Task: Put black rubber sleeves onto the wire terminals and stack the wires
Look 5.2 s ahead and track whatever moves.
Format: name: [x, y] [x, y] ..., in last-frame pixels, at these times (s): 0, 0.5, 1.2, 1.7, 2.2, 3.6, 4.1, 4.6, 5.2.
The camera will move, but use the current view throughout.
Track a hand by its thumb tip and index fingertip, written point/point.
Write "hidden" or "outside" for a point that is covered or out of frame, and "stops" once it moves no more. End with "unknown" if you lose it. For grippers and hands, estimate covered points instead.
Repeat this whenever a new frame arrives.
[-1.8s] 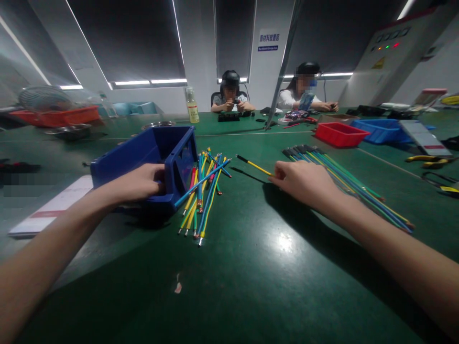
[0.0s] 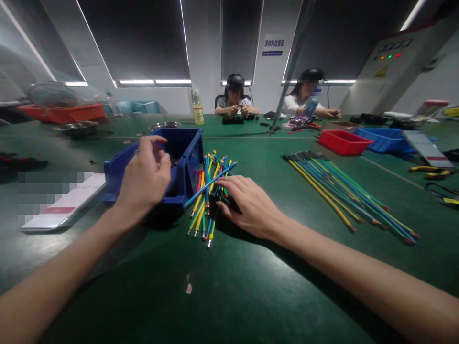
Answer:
bunch of short colored wires: [210, 196] [221, 181] [224, 189] [228, 190] [227, 190] [228, 193] [228, 193] [226, 193] [225, 190]
left hand: [168, 154]/[166, 140] [234, 234]/[248, 212] [223, 233]/[240, 206] [233, 233]/[233, 209] [214, 229]/[232, 208] [250, 256]/[243, 208] [236, 238]/[242, 207] [248, 257]/[248, 213] [247, 267]/[268, 249]
right hand: [220, 205]/[215, 184] [223, 203]/[217, 199] [237, 193]/[237, 190] [243, 188]/[237, 180] [245, 187]/[243, 179] [236, 188]/[234, 188] [234, 191]/[225, 181] [240, 194]/[225, 181] [238, 190]/[231, 178]

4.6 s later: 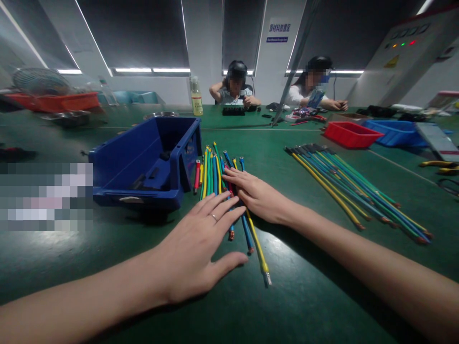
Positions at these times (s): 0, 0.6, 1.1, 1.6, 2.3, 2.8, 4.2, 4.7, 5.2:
bunch of short colored wires: [224, 188] [222, 186] [220, 185] [216, 176] [215, 180] [213, 170] [220, 175] stops
short red wire: [197, 177] [197, 177] [197, 177] [197, 177] [197, 177] [197, 177] [193, 193] [193, 193] [193, 197]
left hand: [246, 259]/[247, 210] [244, 272]/[269, 251] [251, 307]/[270, 246] outside outside/[268, 320] outside/[272, 323] outside/[255, 310] [167, 147]/[162, 147] [175, 178]/[176, 176]
right hand: [239, 189]/[223, 176] [236, 185]/[230, 173] [250, 163]/[241, 165] [202, 254]/[189, 200] [202, 214]/[215, 171] [196, 240]/[194, 180] [187, 229]/[188, 197] [180, 235]/[191, 206] [181, 231]/[191, 202]

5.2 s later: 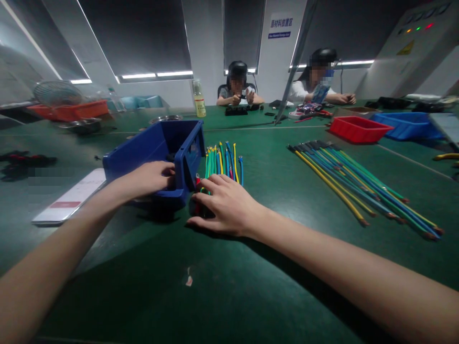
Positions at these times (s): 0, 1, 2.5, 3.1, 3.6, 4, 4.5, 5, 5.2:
short red wire: [197, 196] [242, 183] [247, 196] [251, 202] [250, 211] [248, 210] [254, 198] [253, 204] [253, 206]
black rubber sleeve: hidden hidden [225, 194] [228, 203] [230, 212] [229, 210] [225, 201] [228, 205] [230, 208]
left hand: [180, 179]/[182, 176] [172, 165]/[169, 164] [220, 201]/[228, 193] [224, 209]/[233, 204] [224, 211]/[224, 225] [223, 213]/[231, 214] [225, 213]/[234, 194] [222, 218]/[233, 201] [225, 221]/[236, 204]
right hand: [187, 227]/[196, 200] [256, 165]/[251, 178] [253, 196]/[256, 208] [254, 198]/[263, 217] [252, 203]/[267, 226] [250, 206]/[262, 221] [250, 203]/[254, 202] [248, 210]/[251, 211] [246, 212]/[249, 212]

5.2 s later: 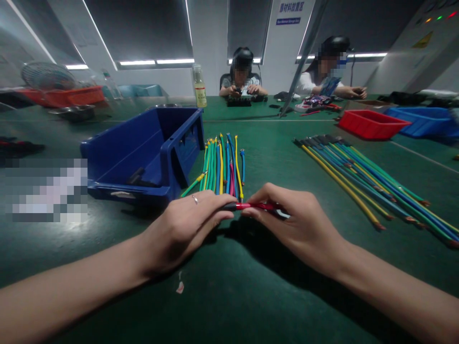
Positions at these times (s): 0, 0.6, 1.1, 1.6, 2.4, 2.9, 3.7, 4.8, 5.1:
short red wire: [255, 205] [259, 206] [261, 204] [253, 207] [247, 216] [243, 213] [316, 165] hidden hidden
black rubber sleeve: [229, 206] [233, 207] [242, 203] [236, 207] [237, 216] [236, 212] [307, 161] hidden hidden
left hand: [223, 220]/[236, 202] [222, 219]/[234, 202] [226, 207]/[224, 206] [227, 210]/[222, 225] [232, 211]/[223, 235] [230, 208]/[222, 231] [218, 211]/[231, 215] [221, 218]/[228, 196] [221, 221]/[220, 190]
right hand: [247, 211]/[250, 211] [251, 210]/[257, 210] [254, 207]/[255, 206] [252, 207]/[246, 206] [240, 220]/[242, 218] [241, 219]/[241, 216] [311, 164]/[322, 173] [291, 169]/[290, 167] [280, 175]/[275, 174]

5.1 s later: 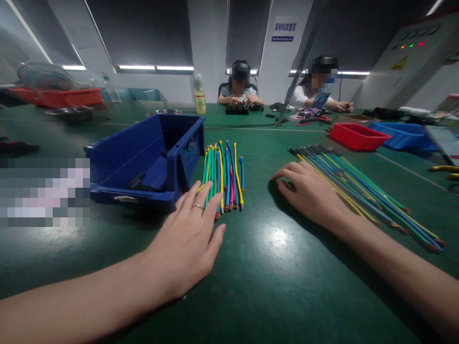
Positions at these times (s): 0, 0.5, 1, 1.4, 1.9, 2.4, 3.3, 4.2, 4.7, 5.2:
blue open-front parts bin: [149, 161] [149, 161] [149, 161] [149, 161] [149, 161] [149, 161] [156, 132] [149, 144] [166, 158] [161, 163]
yellow-green wire with ring terminal: [201, 189] [224, 197] [221, 204] [225, 207] [255, 217] [285, 195] [288, 198] [292, 194] [291, 190] [273, 192]
left hand: [223, 226]/[221, 196] [213, 234]/[240, 214] [210, 228]/[223, 201] [211, 216]/[218, 186] [221, 233]/[239, 213] [190, 158]/[169, 129] [188, 165]/[180, 172] [184, 157]/[172, 171] [187, 155]/[189, 172] unknown
right hand: [278, 182]/[273, 181] [275, 184]/[269, 182] [257, 205]/[247, 201] [260, 201]/[253, 202] [256, 232]/[233, 206] [273, 198]/[265, 215] [274, 206]/[273, 224] [276, 200]/[275, 218] [276, 197]/[278, 216] [264, 198]/[274, 215]

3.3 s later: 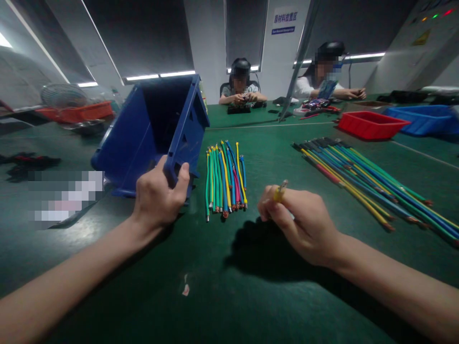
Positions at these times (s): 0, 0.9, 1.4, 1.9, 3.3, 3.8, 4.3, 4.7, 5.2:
blue open-front parts bin: [154, 139] [149, 151] [164, 163] [159, 168] stops
yellow-green wire with ring terminal: [276, 196] [280, 191] [280, 188] [266, 190] [255, 221] [250, 229] [250, 214] [246, 224] [256, 207]
black rubber sleeve: hidden hidden hidden hidden [230, 220] [237, 228] [230, 215] [236, 225] [236, 207]
left hand: [187, 168]/[180, 175] [183, 161]/[173, 175] [183, 159]/[188, 175] unknown
right hand: [268, 204]/[269, 222] [271, 198]/[273, 216] [271, 195]/[276, 214] [260, 196]/[272, 213] [261, 228]/[280, 245] [252, 234]/[271, 248] [252, 221]/[255, 226] [250, 227]/[253, 236] [253, 215]/[253, 214]

